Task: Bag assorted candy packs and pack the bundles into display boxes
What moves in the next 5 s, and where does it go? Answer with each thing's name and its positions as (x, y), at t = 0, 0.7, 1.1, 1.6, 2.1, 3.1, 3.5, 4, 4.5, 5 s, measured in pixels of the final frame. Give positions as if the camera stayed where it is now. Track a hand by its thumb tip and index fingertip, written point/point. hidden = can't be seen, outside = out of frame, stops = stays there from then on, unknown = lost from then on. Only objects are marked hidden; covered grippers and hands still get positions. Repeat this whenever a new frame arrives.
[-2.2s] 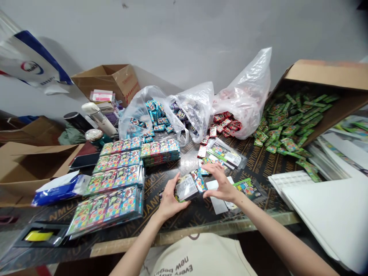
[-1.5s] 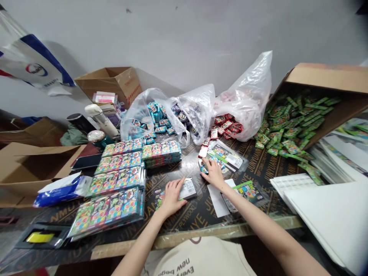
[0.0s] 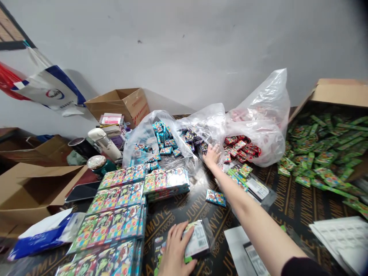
clear bag with printed card: (183, 245) (184, 244) (184, 252) (186, 275) (186, 275) (190, 263) (188, 256) (193, 261) (193, 248) (191, 264)
purple candy pack: hidden (202, 147) (221, 197) (208, 204) (202, 215) (227, 233) (226, 248) (224, 256) hidden hidden
purple candy pack: hidden hidden hidden (199, 216) (215, 244) hidden hidden hidden (234, 243) (234, 243)
purple candy pack: hidden hidden (204, 188) (211, 209) stops
red candy pack: hidden hidden hidden hidden hidden hidden hidden hidden (224, 178) (224, 167)
left hand: (189, 265)/(194, 228) (190, 263)/(194, 229) (201, 244)/(195, 216) (193, 210)/(188, 210) (199, 233)/(193, 229) outside/(200, 232) (196, 273)/(191, 224) outside/(194, 224) (201, 266)/(194, 218) outside/(197, 234)
right hand: (204, 155)/(210, 145) (204, 155)/(203, 150) (211, 190)/(209, 185) (205, 214)/(206, 185) (204, 239)/(212, 208) (230, 250)/(226, 222) (230, 271)/(222, 232) outside/(217, 231) (226, 207)/(224, 191) (223, 172)/(220, 169)

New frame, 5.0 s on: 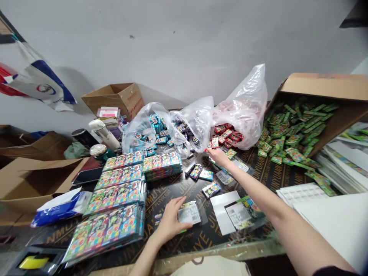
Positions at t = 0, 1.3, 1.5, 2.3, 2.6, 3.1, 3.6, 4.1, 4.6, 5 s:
clear bag with printed card: (181, 216) (181, 212) (183, 210) (181, 222) (181, 222) (181, 220) (183, 210) (180, 207) (184, 209) (185, 201)
red candy pack: (209, 150) (202, 206) (200, 204) hidden hidden hidden hidden hidden hidden hidden
green candy pack: (231, 154) (231, 154) (231, 154) (207, 176) (189, 201) (208, 183) (205, 182) (204, 181) (203, 204) hidden
left hand: (189, 228)/(186, 199) (188, 226)/(184, 194) (188, 222)/(183, 191) (197, 202)/(194, 193) (190, 195)/(191, 195) (193, 231)/(189, 197) (191, 219)/(185, 191) (188, 215)/(178, 187) (190, 222)/(186, 189) (186, 195)/(176, 181)
right hand: (209, 154)/(207, 152) (207, 225)/(205, 189) (208, 203)/(204, 185) (209, 185)/(207, 165) (202, 217)/(203, 202) (205, 193)/(209, 173) (198, 201)/(197, 204) (203, 189)/(208, 172) (211, 213)/(196, 192) (199, 183)/(202, 171)

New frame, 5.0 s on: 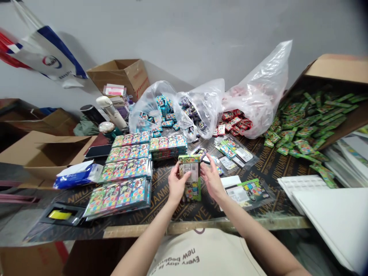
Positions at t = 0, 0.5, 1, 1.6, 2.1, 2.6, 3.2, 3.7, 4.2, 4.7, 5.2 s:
clear bag with printed card: (190, 177) (194, 194) (197, 197) (204, 197) (197, 195) (202, 197) stops
white label sheet: (231, 190) (231, 190) (231, 190) (231, 190) (228, 193) (217, 175) (215, 179) (216, 175) (215, 179) (216, 194) (212, 191)
clear sleeve with green card: (248, 192) (248, 192) (248, 192) (248, 192) (248, 194) (261, 192) stops
left hand: (190, 173)/(181, 160) (185, 171)/(188, 171) (195, 175)/(194, 173) (196, 179)/(196, 181) (190, 177)/(192, 173) (205, 169)/(211, 173) (210, 184)/(196, 160) (209, 183)/(207, 177) (206, 176)/(204, 176) (211, 187)/(209, 187) (211, 186)/(208, 188)
right hand: (205, 163)/(207, 153) (201, 168)/(202, 161) (204, 172)/(202, 171) (207, 175)/(203, 175) (236, 177)/(238, 178) (233, 193)/(228, 194) (228, 181)/(225, 171) (225, 184)/(223, 172) (224, 178)/(224, 178) (221, 184)/(219, 182) (216, 185)/(210, 175)

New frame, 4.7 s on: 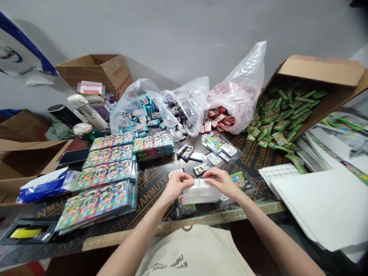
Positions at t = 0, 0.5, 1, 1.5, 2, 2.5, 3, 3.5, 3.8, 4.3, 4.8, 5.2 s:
clear bag with printed card: (182, 196) (182, 196) (182, 196) (182, 196) (182, 196) (184, 193) (179, 197) (177, 198) (178, 197) (182, 174) (166, 205) (166, 206)
white label sheet: (200, 190) (196, 188) (213, 200) (207, 195) (224, 195) (215, 196) stops
clear sleeve with green card: (236, 184) (236, 184) (236, 184) (241, 190) (232, 186) (229, 188) stops
left hand: (197, 183)/(195, 184) (196, 183)/(194, 185) (199, 179)/(196, 181) (192, 180)/(191, 180) (207, 180)/(208, 180) (179, 172)/(180, 170) (182, 176)/(183, 176) (185, 176)/(181, 179) (183, 178)/(183, 176) (174, 185)/(169, 178) (177, 182)/(178, 180) (175, 184)/(179, 184)
right hand: (207, 180)/(204, 179) (201, 181)/(195, 173) (227, 174)/(222, 165) (231, 178)/(225, 169) (227, 170)/(224, 160) (207, 160)/(214, 145) (186, 170)/(187, 149) (182, 173)/(185, 151) (189, 167)/(194, 150) (198, 165)/(207, 147) (188, 177)/(186, 166) (189, 164)/(189, 163)

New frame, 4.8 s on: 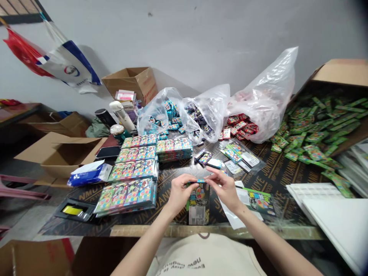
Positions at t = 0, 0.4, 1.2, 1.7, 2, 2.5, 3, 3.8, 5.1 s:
clear bag with printed card: (199, 202) (199, 203) (198, 202) (177, 174) (177, 165) stops
clear bag with printed card: hidden hidden hidden (243, 159) (241, 158) (250, 152) (200, 175) (194, 195) (196, 193)
left hand: (198, 185)/(199, 184) (196, 187)/(200, 187) (199, 190)/(196, 181) (193, 180)/(195, 169) (195, 175)/(192, 163) (201, 176)/(198, 164) (193, 172)/(188, 161) (199, 189)/(206, 182) (193, 180)/(191, 188)
right hand: (208, 182)/(207, 170) (211, 169)/(210, 168) (196, 179)/(198, 170) (243, 157)/(250, 150) (243, 165)/(246, 158) (259, 160)/(256, 159) (216, 182)/(212, 177) (201, 187)/(207, 179) (199, 174)/(197, 173)

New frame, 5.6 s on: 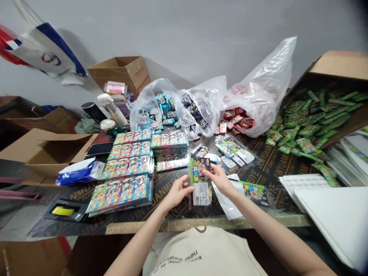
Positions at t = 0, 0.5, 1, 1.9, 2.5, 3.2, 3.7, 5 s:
blue candy pack: (213, 157) (213, 157) (213, 157) (213, 157) (213, 157) (214, 157) (199, 183) (194, 182)
clear bag with printed card: (201, 182) (199, 192) (197, 197) (196, 201) (193, 185) (183, 189) (179, 190) (185, 186)
left hand: (197, 188)/(197, 177) (190, 172)/(194, 175) (189, 177)/(194, 174) (191, 186)/(192, 187) (183, 185)/(177, 168) (198, 196)/(191, 173) (199, 175)/(199, 168) (191, 196)/(189, 170)
right hand: (204, 173)/(200, 168) (212, 164)/(202, 169) (204, 173)/(202, 171) (207, 183)/(203, 178) (211, 182)/(211, 178) (216, 161)/(215, 153) (204, 199)/(202, 171) (212, 175)/(219, 157)

